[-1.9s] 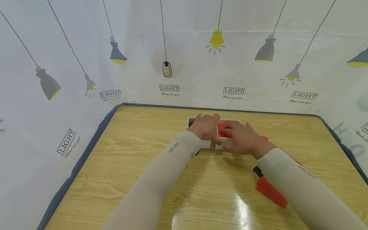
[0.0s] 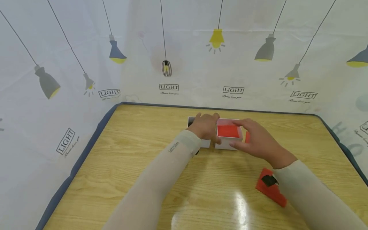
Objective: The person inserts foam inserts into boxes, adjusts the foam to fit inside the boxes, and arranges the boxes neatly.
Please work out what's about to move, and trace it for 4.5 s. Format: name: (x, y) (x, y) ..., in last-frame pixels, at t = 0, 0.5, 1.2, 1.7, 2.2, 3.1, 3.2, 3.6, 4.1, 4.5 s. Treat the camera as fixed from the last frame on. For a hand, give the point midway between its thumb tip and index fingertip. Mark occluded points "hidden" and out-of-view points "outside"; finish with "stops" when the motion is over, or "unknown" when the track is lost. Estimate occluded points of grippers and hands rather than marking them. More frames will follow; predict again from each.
right hand: (229, 132) (255, 140) (276, 159) (283, 171) (280, 180) (277, 185) stops

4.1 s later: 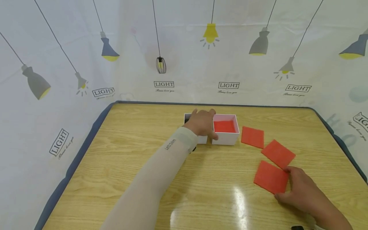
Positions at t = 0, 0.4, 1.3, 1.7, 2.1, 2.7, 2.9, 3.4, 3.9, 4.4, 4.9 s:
red square foam insert: (271, 177) (271, 177) (272, 177) (272, 176) (270, 169) (259, 151) (257, 148) (255, 144) (251, 140) (247, 136) (240, 131)
right hand: (276, 178) (274, 177) (273, 177) (273, 175) (271, 169) (261, 151) (259, 148) (257, 144) (253, 140) (247, 135) (241, 131)

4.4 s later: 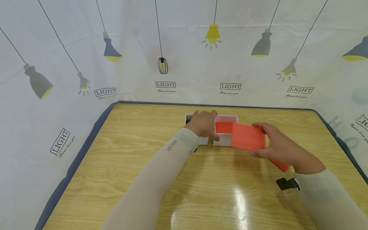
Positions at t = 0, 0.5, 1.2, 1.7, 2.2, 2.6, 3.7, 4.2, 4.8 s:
red square foam insert: (248, 137) (242, 132) (236, 127) (231, 125) (228, 125) stops
right hand: (248, 137) (243, 132) (238, 127) (233, 125) (230, 125) (230, 124) (226, 129) (225, 130) (223, 130)

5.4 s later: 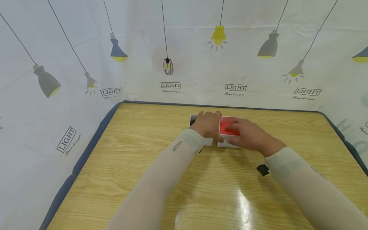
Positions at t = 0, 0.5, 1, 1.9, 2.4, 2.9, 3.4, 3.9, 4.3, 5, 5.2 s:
right hand: (224, 134) (230, 132) (233, 139) (229, 139) (226, 139) (225, 140) (226, 140) (225, 140) (225, 139) (226, 131) (230, 131)

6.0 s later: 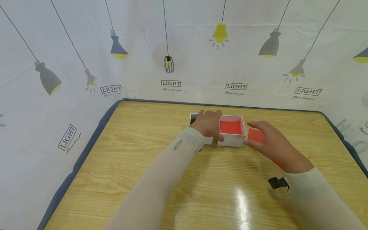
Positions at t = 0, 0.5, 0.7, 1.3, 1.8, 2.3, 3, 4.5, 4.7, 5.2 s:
red square foam insert: (279, 165) (279, 165) (279, 165) (279, 165) (279, 165) (279, 165) (279, 165) (285, 156) stops
right hand: (242, 132) (249, 132) (252, 132) (259, 134) (266, 136) (270, 137) (279, 139) (280, 154) stops

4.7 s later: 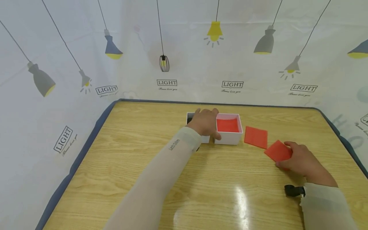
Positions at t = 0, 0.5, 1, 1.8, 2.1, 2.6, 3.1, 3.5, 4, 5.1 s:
red square foam insert: (279, 153) (278, 152) (279, 151) (282, 147) (281, 144) (278, 140) (272, 138) (266, 137) (257, 130) (233, 125)
right hand: (277, 152) (277, 151) (277, 149) (279, 145) (278, 140) (277, 136) (272, 134) (267, 132) (257, 126) (233, 121)

